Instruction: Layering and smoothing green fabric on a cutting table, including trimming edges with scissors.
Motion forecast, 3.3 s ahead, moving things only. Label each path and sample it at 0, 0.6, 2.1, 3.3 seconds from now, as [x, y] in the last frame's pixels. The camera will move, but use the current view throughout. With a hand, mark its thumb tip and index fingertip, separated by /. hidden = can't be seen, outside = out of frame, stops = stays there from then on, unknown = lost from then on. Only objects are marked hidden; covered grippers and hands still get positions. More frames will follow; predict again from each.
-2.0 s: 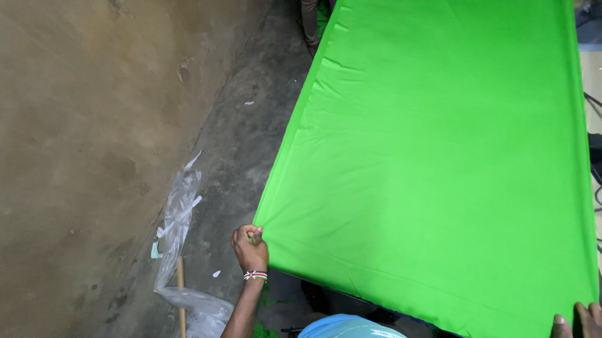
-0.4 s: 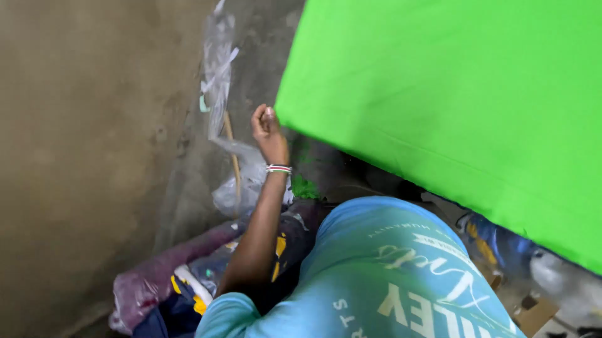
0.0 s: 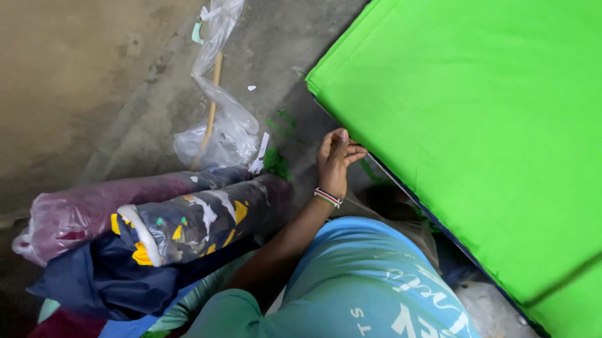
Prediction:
large black-handled scissors: hidden [476, 251] [438, 212] [374, 146]
green fabric sheet: [484, 122] [518, 142] [542, 84] [561, 54]
left hand: [344, 133]/[347, 133] [321, 111]/[318, 102] [386, 164]/[384, 159] [393, 165]/[390, 163]
right hand: [567, 306]/[570, 307] [492, 290]/[495, 297] [441, 250]/[457, 263] [375, 172]/[391, 185]

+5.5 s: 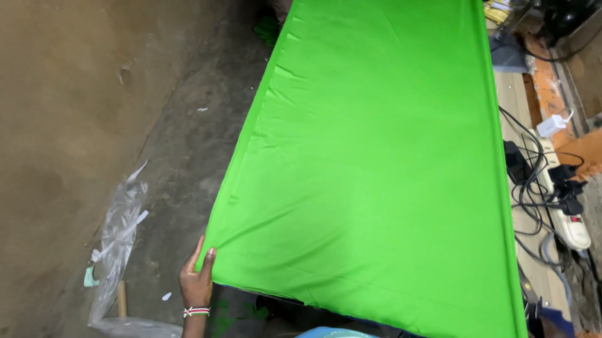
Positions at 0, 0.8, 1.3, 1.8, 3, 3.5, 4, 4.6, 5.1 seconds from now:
large black-handled scissors: hidden [521, 299] [517, 302] [530, 287] hidden hidden hidden hidden hidden
green fabric sheet: hidden hidden hidden hidden hidden outside outside [79, 130] [79, 206]
green fabric sheet: [376, 169] [374, 181] [288, 164] stops
left hand: [212, 251]/[201, 237] [209, 255]/[200, 240] [220, 239]/[207, 220] [241, 228]/[236, 203] [231, 224]/[238, 210] [218, 217]/[236, 214] [79, 128]/[128, 123] [153, 243]/[164, 225] [73, 242]/[76, 232]
right hand: [546, 324]/[554, 319] [517, 320]/[529, 318] [525, 328]/[529, 323] [511, 321]/[535, 302] [266, 221]/[283, 199] [202, 224]/[224, 207] [233, 152]/[232, 144] [148, 199]/[169, 171] [194, 221]/[197, 210]

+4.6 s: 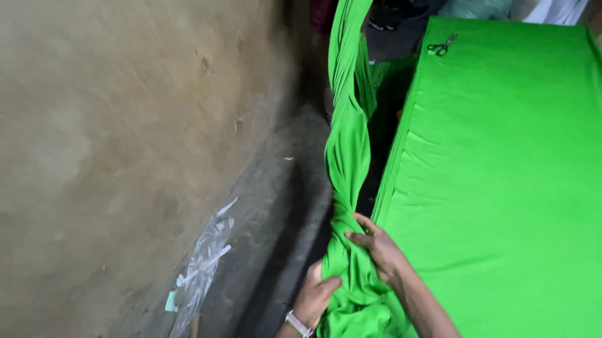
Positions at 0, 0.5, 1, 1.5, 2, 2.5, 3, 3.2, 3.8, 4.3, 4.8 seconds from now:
green fabric sheet: [350, 169] [311, 230] [243, 238] [219, 216] [256, 191] [246, 182] [239, 184] [255, 179] [281, 159] [282, 182] [258, 198]
left hand: [340, 275]/[349, 259] [255, 260]/[255, 251] [204, 263]/[212, 256] [238, 241]/[265, 241] [222, 277]/[234, 247] [103, 225]/[105, 203] [241, 226]/[255, 224] [280, 205]/[282, 207] [269, 203]/[285, 199] [163, 239]/[166, 223] [300, 267]/[306, 252]
right hand: [347, 232]/[351, 209] [364, 260]/[363, 250] [358, 282]/[360, 271] [221, 301]/[229, 278] [326, 215]/[337, 215] [309, 282]/[322, 286] [267, 271]/[271, 282] [259, 279]/[266, 291] [304, 250]/[306, 248] [477, 264]/[474, 261] [300, 315]/[314, 335]

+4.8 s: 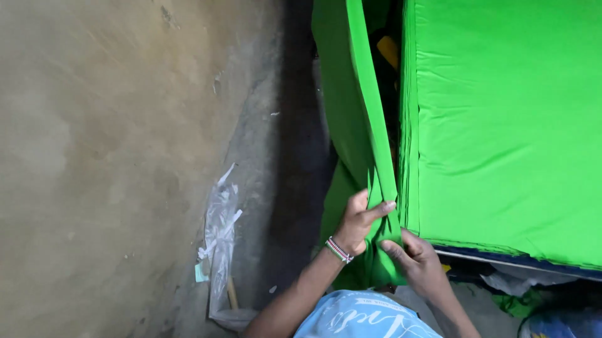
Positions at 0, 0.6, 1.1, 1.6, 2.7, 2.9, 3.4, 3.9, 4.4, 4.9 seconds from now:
green fabric sheet: [357, 131] [350, 143] [349, 161] [354, 166] [365, 161] [369, 164] [368, 177] [366, 184] [378, 200] [377, 198]
left hand: [383, 201]/[371, 191] [342, 237]/[324, 241] [345, 245]/[334, 261] [281, 236]/[282, 236] [369, 275]/[369, 269] [367, 288]/[368, 294] [354, 311]/[359, 311] [356, 330]/[362, 330] [356, 332]/[360, 337] outside
right hand: [391, 245]/[410, 258] [398, 260]/[395, 259] [394, 279]/[390, 273] [433, 264]/[432, 264] [404, 302]/[402, 296] [377, 311]/[377, 305] outside/[365, 329] outside outside outside

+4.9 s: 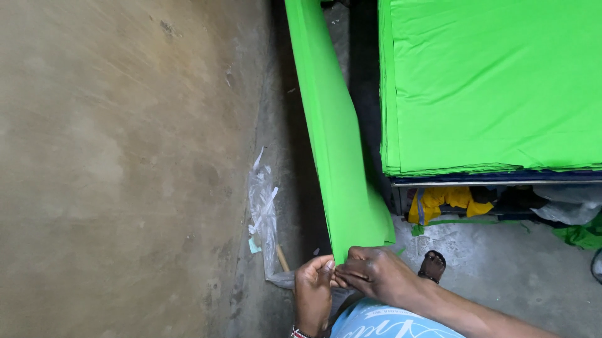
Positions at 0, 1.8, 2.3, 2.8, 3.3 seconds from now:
green fabric sheet: [335, 136] [220, 121] [368, 61] outside outside
right hand: [339, 277]/[340, 277] [431, 203]/[424, 199] outside outside outside

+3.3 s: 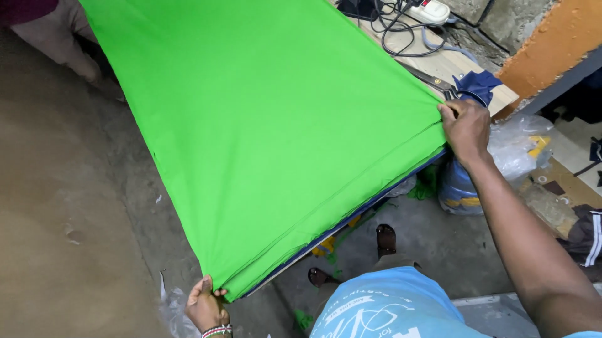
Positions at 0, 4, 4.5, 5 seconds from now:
green fabric sheet: [263, 108] [302, 127] [318, 160] [318, 160]
left hand: [207, 278]/[207, 277] [224, 283]/[219, 291] [256, 230]/[231, 215] [256, 230]/[234, 215]

